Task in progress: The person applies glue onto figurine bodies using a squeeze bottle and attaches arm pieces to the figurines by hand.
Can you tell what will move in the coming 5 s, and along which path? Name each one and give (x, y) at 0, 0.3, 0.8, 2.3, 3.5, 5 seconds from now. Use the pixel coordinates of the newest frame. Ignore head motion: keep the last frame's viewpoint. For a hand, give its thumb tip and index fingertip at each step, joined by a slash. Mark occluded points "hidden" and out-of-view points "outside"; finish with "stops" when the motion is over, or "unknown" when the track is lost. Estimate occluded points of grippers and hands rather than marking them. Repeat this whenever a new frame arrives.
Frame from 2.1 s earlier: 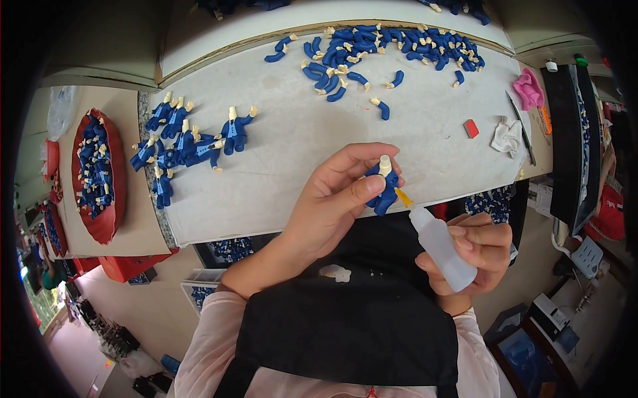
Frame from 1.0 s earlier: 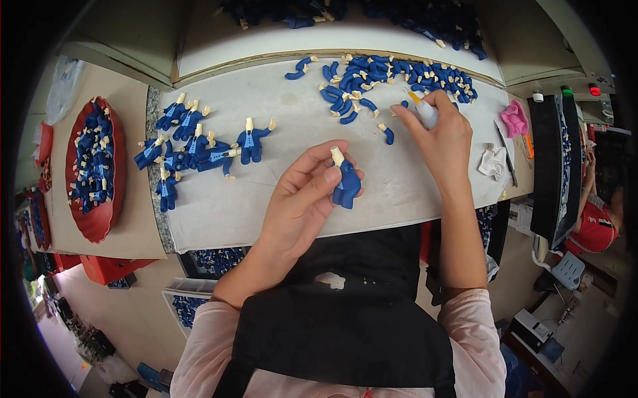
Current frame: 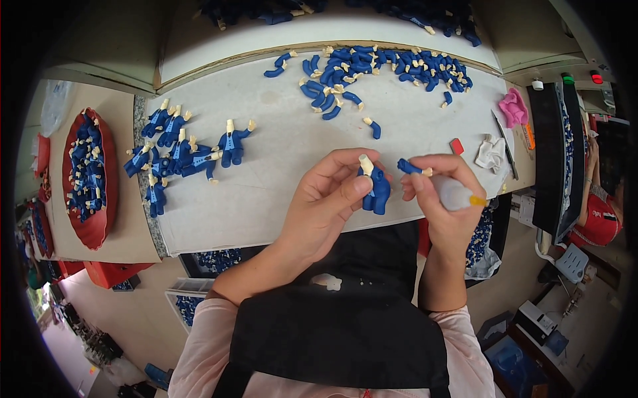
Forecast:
translucent glue squeeze bottle with yellow tip: (454, 194) (440, 221) (432, 228) (417, 207) (407, 196) (409, 188)
blue-suited headless figurine body: (376, 187) (379, 192) (375, 197) (369, 189) (368, 182) (365, 174)
blue figurine arm with cream hand: (411, 168) (405, 191) (397, 195) (385, 186) (380, 177) (377, 169)
left hand: (367, 180)/(375, 154) (375, 193)/(379, 165) (375, 199)/(377, 173) (370, 189)/(373, 170) (368, 180)/(370, 162) (364, 175)/(369, 153)
right hand: (410, 177)/(416, 162) (405, 201)/(413, 189) (399, 205)/(408, 194) (390, 199)/(395, 187) (388, 196)/(389, 178) (381, 180)/(386, 169)

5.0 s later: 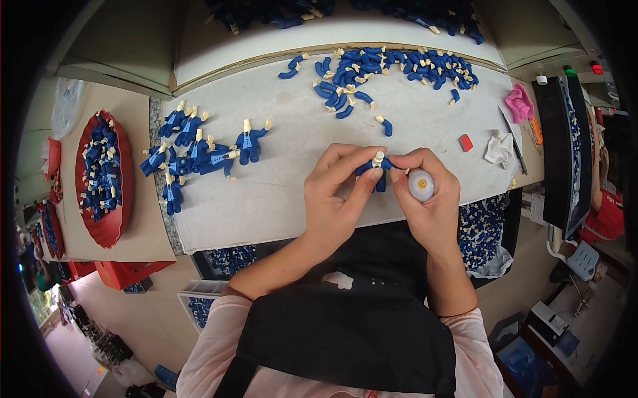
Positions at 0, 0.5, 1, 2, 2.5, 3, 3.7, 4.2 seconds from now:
translucent glue squeeze bottle with yellow tip: (421, 184) (407, 234) (435, 212) (459, 193) (447, 170) (461, 170) (477, 198) (476, 242)
blue-suited headless figurine body: (378, 169) (383, 179) (342, 166) (210, 139) stops
blue figurine arm with cream hand: (389, 165) (372, 163) (353, 161) hidden hidden hidden hidden hidden
blue-suited headless figurine body: hidden hidden hidden (363, 30) (416, 113) (420, 95) (387, 147) (394, 177)
left hand: (377, 172)/(381, 151) (365, 175)/(375, 147) (329, 153)/(332, 130) (357, 25)/(356, 17) (378, 148)/(379, 125) (415, 103)/(406, 84) (375, 148)/(384, 131) (380, 175)/(398, 159)
right hand: (393, 177)/(398, 166) (374, 205)/(397, 178) (401, 193)/(420, 166) (445, 196)/(458, 174) (436, 183)/(444, 150) (454, 172)/(458, 150) (462, 208)/(483, 172) (450, 264)/(496, 232)

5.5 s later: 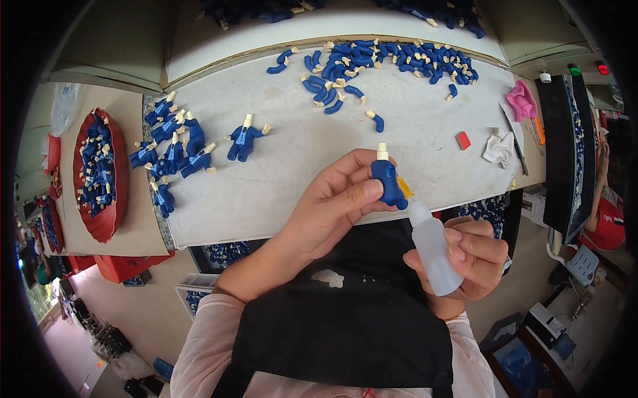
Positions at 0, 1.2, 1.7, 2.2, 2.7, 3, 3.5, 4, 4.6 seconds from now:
translucent glue squeeze bottle with yellow tip: (433, 248) (439, 243) (437, 242) (436, 154) (419, 135) (454, 183) (452, 220) (440, 225) (431, 243)
blue-suited headless figurine body: (387, 180) (393, 183) (392, 183) (303, 133) (318, 142) (361, 159) (389, 179) (387, 180) (390, 184)
blue figurine arm with cream hand: (378, 121) (378, 121) (378, 121) (378, 121) (395, 123) (410, 158) (407, 185) (398, 181) (400, 192)
left hand: (377, 183)/(391, 163) (381, 176)/(401, 163) (380, 178)/(398, 162) (287, 136)/(309, 113) (295, 141)/(319, 120) (341, 155)/(364, 135) (382, 182)/(390, 162) (381, 185)/(388, 163) (381, 199)/(388, 164)
right hand: (397, 258)/(449, 250) (406, 255)/(460, 242) (403, 253)/(455, 241) (425, 156)/(437, 139) (410, 141)/(400, 117) (411, 174)/(420, 157) (404, 194)/(415, 185) (398, 191)/(408, 182) (402, 198)/(407, 186)

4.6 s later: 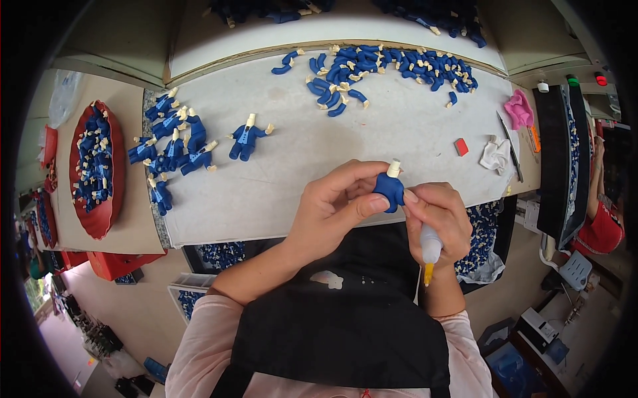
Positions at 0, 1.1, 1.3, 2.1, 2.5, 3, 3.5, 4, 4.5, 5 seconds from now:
translucent glue squeeze bottle with yellow tip: (430, 246) (405, 261) (406, 258) (411, 261) (411, 263) (415, 260) (407, 256) (400, 252) (453, 232) (433, 253)
blue-suited headless figurine body: (390, 188) (382, 191) (382, 195) (383, 200) (385, 201) (388, 199) (387, 199) (381, 191) (372, 189) (375, 199)
blue figurine arm with cream hand: (402, 195) (375, 200) (378, 203) (374, 206) (376, 208) (382, 207) (378, 208) (371, 190) hidden hidden
left hand: (381, 202)/(388, 168) (362, 187)/(392, 176) (365, 190)/(391, 177) (365, 190)/(395, 184) (365, 191)/(396, 186) (367, 193)/(399, 176) (367, 194)/(394, 178) (376, 188)/(390, 163) (360, 178)/(380, 161) (364, 186)/(386, 168)
right hand: (401, 202)/(407, 190) (377, 222)/(393, 212) (380, 218)/(394, 208) (382, 222)/(399, 215) (382, 224)/(398, 217) (386, 221)/(403, 215) unknown

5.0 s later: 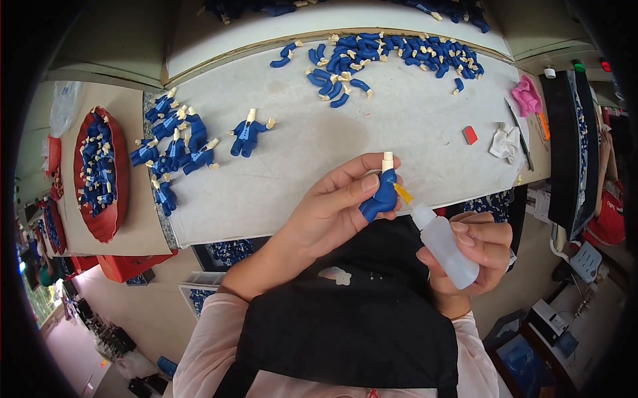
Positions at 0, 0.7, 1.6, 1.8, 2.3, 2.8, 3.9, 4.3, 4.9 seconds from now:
translucent glue squeeze bottle with yellow tip: (445, 247) (439, 243) (429, 244) (433, 243) (434, 240) (438, 239) (422, 117) (464, 193) (447, 217)
blue-suited headless figurine body: (383, 191) (384, 189) (378, 182) (379, 183) (380, 186) (382, 183) (349, 167) (383, 179) (392, 188)
blue figurine arm with cream hand: hidden hidden (363, 169) (365, 169) (369, 172) (368, 170) (368, 166) (368, 165) (373, 179)
blue figurine arm with cream hand: (361, 85) (361, 85) (361, 85) (361, 85) (361, 85) (361, 85) (380, 98) (416, 172) (411, 187)
left hand: (371, 177)/(394, 159) (371, 177)/(394, 160) (372, 176)/(378, 150) (373, 176)/(381, 151) (374, 176)/(385, 154) (376, 177)/(383, 153) (338, 163)/(346, 136) (374, 173)/(381, 147) (389, 193)/(390, 164)
right hand: (410, 257)/(456, 239) (398, 255)/(450, 243) (393, 254)/(438, 246) (397, 254)/(446, 242) (396, 252)/(447, 237) (402, 249)/(451, 235) (394, 107)/(396, 95) (419, 179)/(425, 164) (411, 196)/(420, 182)

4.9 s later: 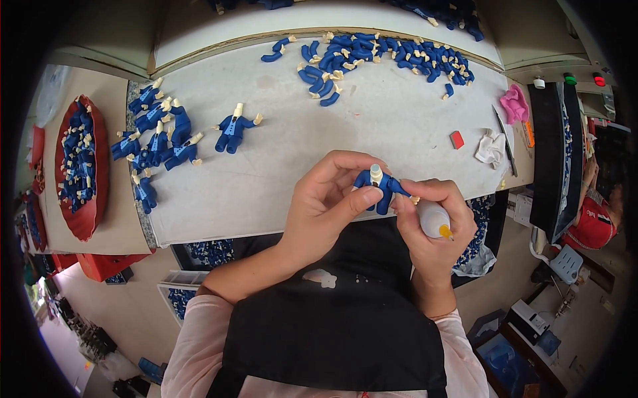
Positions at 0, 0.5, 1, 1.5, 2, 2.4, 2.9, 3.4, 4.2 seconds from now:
translucent glue squeeze bottle with yellow tip: (434, 220) (429, 219) (430, 230) (422, 246) (419, 260) (419, 264) (419, 254) (420, 234) (418, 220)
blue-suited headless figurine body: (380, 190) (373, 188) (378, 195) (376, 196) (381, 204) (380, 205) (379, 206) (378, 198) (374, 190)
blue figurine arm with cream hand: (361, 180) (352, 183) hidden hidden hidden hidden hidden (358, 199) (354, 191)
blue figurine arm with cream hand: (401, 189) (392, 188) (392, 198) (390, 205) (392, 211) (393, 213) (388, 208) (390, 201) (389, 192)
left hand: (376, 195)/(378, 165) (370, 195)/(373, 168) (369, 199)/(375, 185) (367, 205)/(372, 192) (370, 213)/(379, 203) unknown
right hand: (398, 198)/(408, 185) (389, 198)/(401, 184) (389, 202)/(407, 190) (388, 209)/(402, 203) (389, 218)/(402, 215) (389, 220)/(404, 217) (390, 215)/(400, 203) (388, 208)/(398, 198) (388, 197)/(394, 189)

